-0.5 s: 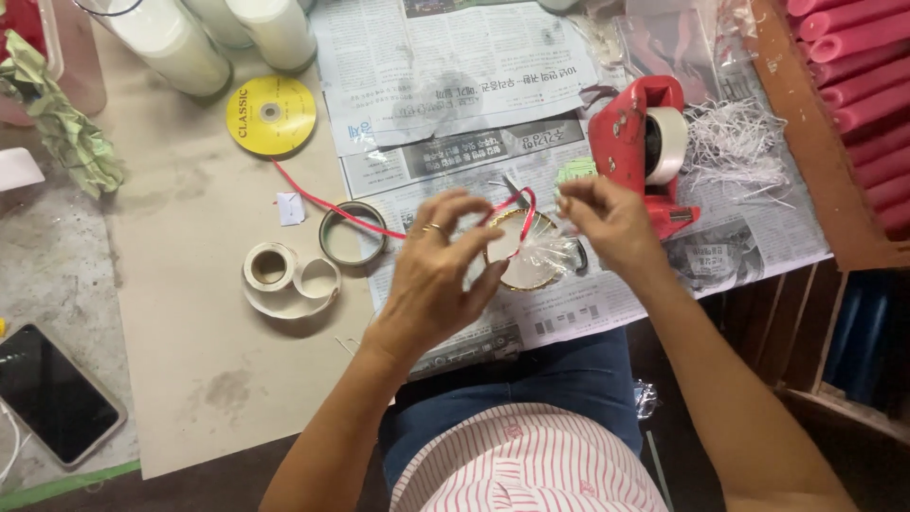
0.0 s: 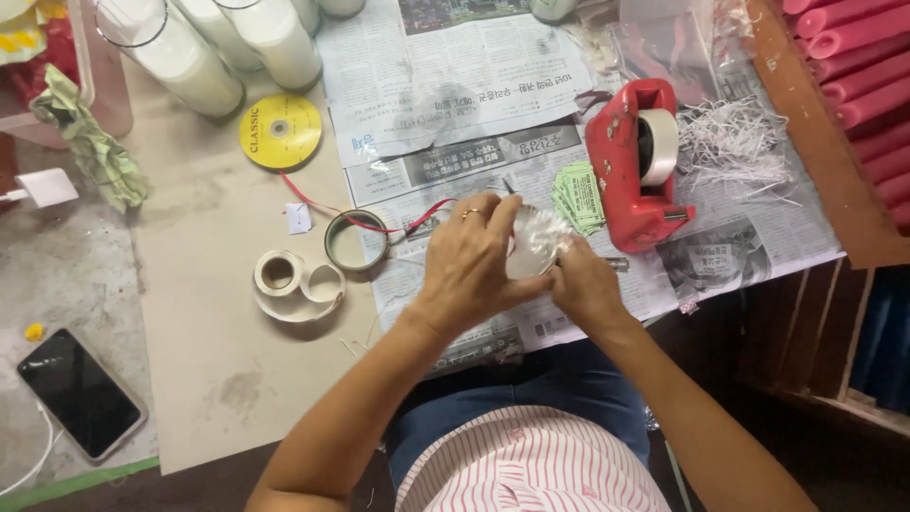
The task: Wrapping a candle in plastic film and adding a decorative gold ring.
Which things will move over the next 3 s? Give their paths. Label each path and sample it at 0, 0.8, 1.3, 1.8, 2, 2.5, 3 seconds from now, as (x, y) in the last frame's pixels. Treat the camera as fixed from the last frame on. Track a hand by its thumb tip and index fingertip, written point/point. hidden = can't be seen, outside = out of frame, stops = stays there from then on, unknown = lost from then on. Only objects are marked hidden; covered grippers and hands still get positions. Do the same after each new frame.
black-handled scissors: (563, 247) (596, 329) (546, 306) (530, 279) (544, 285) (624, 301) (584, 253)
thin red ribbon: (415, 223) (413, 227) (407, 229) (405, 233) (360, 225) stops
clear plastic film: (540, 233) (533, 222) stops
left hand: (545, 282)/(520, 204) (541, 265)/(514, 200) (501, 230)/(489, 234) (498, 231)/(489, 238) (468, 214)/(465, 210) (515, 212)/(526, 205) (537, 201)/(535, 200)
right hand: (555, 264)/(558, 254) (620, 388)/(584, 330) (570, 358)/(538, 317) (547, 316)/(523, 292) (560, 337)/(541, 296) (632, 364)/(625, 293) (613, 305)/(591, 237)

